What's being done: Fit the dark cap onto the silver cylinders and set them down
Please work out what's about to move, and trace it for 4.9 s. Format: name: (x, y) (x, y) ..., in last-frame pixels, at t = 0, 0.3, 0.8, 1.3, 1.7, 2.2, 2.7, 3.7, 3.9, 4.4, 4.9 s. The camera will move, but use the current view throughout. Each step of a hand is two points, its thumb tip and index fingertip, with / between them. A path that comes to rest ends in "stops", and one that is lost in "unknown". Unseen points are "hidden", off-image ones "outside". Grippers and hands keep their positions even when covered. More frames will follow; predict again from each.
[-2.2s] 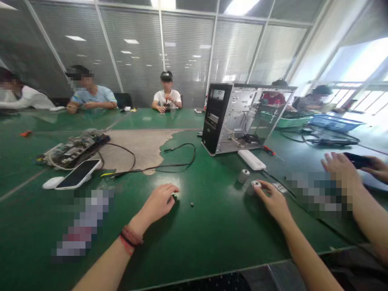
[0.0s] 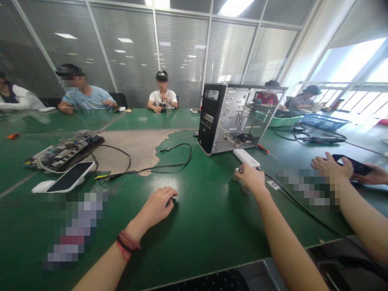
silver metal cylinder: (238, 174) (202, 173) (184, 193) (184, 199) (190, 194) (194, 193) (195, 193) (189, 195) (187, 196) stops
left hand: (171, 200)/(178, 197) (174, 199)/(179, 195) (182, 200)/(183, 194) (183, 200)/(181, 200) (179, 193)/(180, 201) (179, 193)/(180, 201) (181, 193)/(181, 201) (184, 199)/(184, 194) (184, 206)/(185, 195) stops
right hand: (237, 172)/(241, 171) (203, 176)/(202, 170) (185, 200)/(184, 187) (185, 196)/(185, 188) (191, 185)/(188, 188) (193, 183)/(189, 193) (194, 183)/(190, 194) (189, 197)/(191, 189) (186, 204)/(187, 193) (184, 205)/(185, 195) (189, 197)/(186, 192)

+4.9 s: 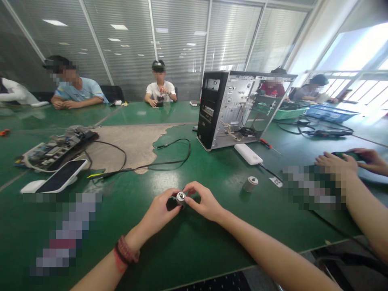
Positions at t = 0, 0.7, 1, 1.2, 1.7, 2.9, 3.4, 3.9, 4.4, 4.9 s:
silver metal cylinder: (181, 198) (180, 202) (179, 201) (177, 200) (178, 200) (192, 185) (241, 171) stops
small dark cap: (182, 196) (182, 198) (186, 193) (187, 194) (188, 201) (188, 200) (188, 200) (188, 200) (218, 182) (243, 166)
left hand: (180, 206)/(184, 196) (181, 208)/(185, 198) (179, 207)/(183, 198) (177, 206)/(181, 197) (171, 207)/(179, 195) (166, 201)/(174, 202) stops
right hand: (186, 199)/(183, 194) (186, 203)/(182, 200) (189, 194)/(187, 193) (189, 196)/(187, 194) (191, 207)/(188, 198) (193, 191)/(191, 178) (240, 171)/(241, 167) (211, 178)/(209, 172) (208, 181)/(206, 180) (246, 167)/(244, 167)

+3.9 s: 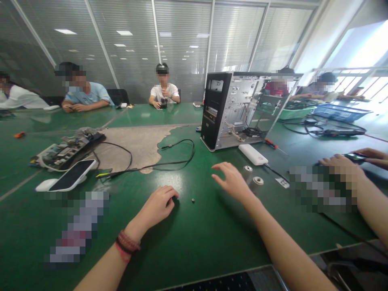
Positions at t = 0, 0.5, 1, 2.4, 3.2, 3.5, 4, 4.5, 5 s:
silver metal cylinder: (256, 184) (256, 184) (256, 184) (216, 188) (194, 189) (195, 190) (188, 196) (187, 197) (181, 195)
small dark cap: hidden hidden hidden hidden hidden hidden (189, 191) (188, 197) (183, 197)
small dark cap: (193, 200) (223, 181) (248, 166) hidden hidden hidden hidden hidden hidden
left hand: (171, 199)/(179, 200) (172, 199)/(180, 198) (171, 199)/(180, 198) (172, 200)/(180, 199) (177, 200)/(184, 193) (177, 201)/(184, 194) (177, 204)/(186, 194) (184, 204)/(185, 193) (179, 199)/(183, 187)
right hand: (215, 177)/(214, 171) (213, 180)/(211, 180) (251, 167)/(250, 167) (217, 185)/(218, 178) (196, 181)/(192, 188) (196, 181)/(192, 189) (189, 201)/(189, 190) (186, 206)/(187, 190) (186, 210)/(188, 188)

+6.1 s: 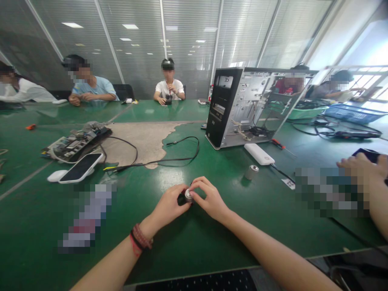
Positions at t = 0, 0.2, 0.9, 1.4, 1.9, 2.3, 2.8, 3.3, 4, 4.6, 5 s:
silver metal cylinder: (189, 196) (188, 196) (187, 196) (181, 201) (200, 191) (259, 186) (264, 186) stops
small dark cap: (190, 192) (190, 191) (195, 201) (195, 201) (195, 201) (195, 201) (195, 201) (225, 191) (263, 178) (260, 180) hidden
left hand: (190, 202)/(191, 194) (190, 202)/(190, 196) (185, 204)/(190, 192) (176, 196)/(184, 193) stops
right hand: (192, 193)/(190, 192) (193, 190)/(191, 190) (199, 194)/(194, 193) (186, 206)/(183, 195) (203, 193)/(204, 183) (257, 182)/(262, 179) (250, 182)/(259, 172) (198, 203)/(198, 203) (265, 180)/(263, 178) (260, 182)/(262, 179) (254, 172)/(259, 165)

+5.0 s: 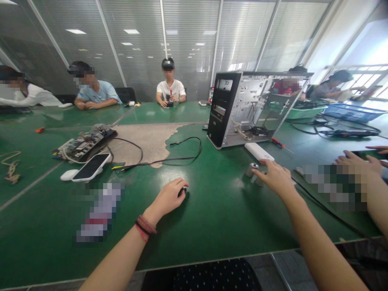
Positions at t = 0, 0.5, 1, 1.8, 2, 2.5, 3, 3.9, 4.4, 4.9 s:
silver metal cylinder: (252, 170) (231, 166) (194, 191) (206, 186) (205, 186) (202, 188) (199, 190) (194, 186) (195, 187) (197, 193)
left hand: (183, 191)/(190, 188) (183, 192)/(190, 189) (185, 190)/(190, 187) (186, 190)/(191, 188) (186, 190)/(191, 188) (186, 191)/(192, 189) (198, 198)/(198, 189) (193, 192)/(196, 183) (196, 194)/(193, 186) (198, 199)/(198, 191)
right hand: (254, 169)/(259, 163) (231, 166)/(230, 162) (196, 196)/(194, 186) (205, 179)/(200, 185) (204, 180)/(201, 187) (204, 179)/(202, 186) (199, 193)/(200, 186) (203, 192)/(203, 181) (207, 185)/(204, 180) (203, 194)/(201, 191)

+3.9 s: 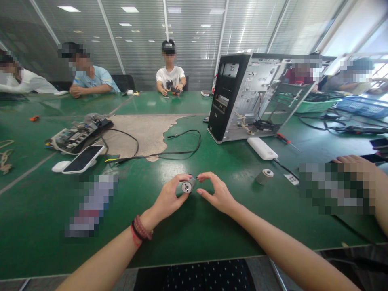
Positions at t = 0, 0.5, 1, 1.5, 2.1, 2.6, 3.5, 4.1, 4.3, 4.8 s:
silver metal cylinder: (187, 186) (189, 187) (192, 193) (191, 193) (189, 187) (188, 188) (254, 161) (256, 165) stops
small dark cap: (186, 188) (190, 183) (196, 190) (194, 192) (195, 191) (195, 191) (196, 191) (196, 191) (196, 191) hidden
left hand: (188, 191)/(191, 182) (191, 193)/(188, 184) (193, 198)/(193, 189) (193, 198)/(195, 190) (190, 194)/(190, 184) (177, 191)/(185, 184) (177, 188)/(185, 186) stops
right hand: (198, 191)/(199, 180) (203, 184)/(200, 178) (198, 194)/(196, 190) (197, 197)/(193, 194) (198, 193)/(195, 191) (190, 198)/(190, 182) (253, 159)/(256, 156) (228, 165)/(229, 158) (198, 194)/(197, 188) (244, 156)/(241, 154)

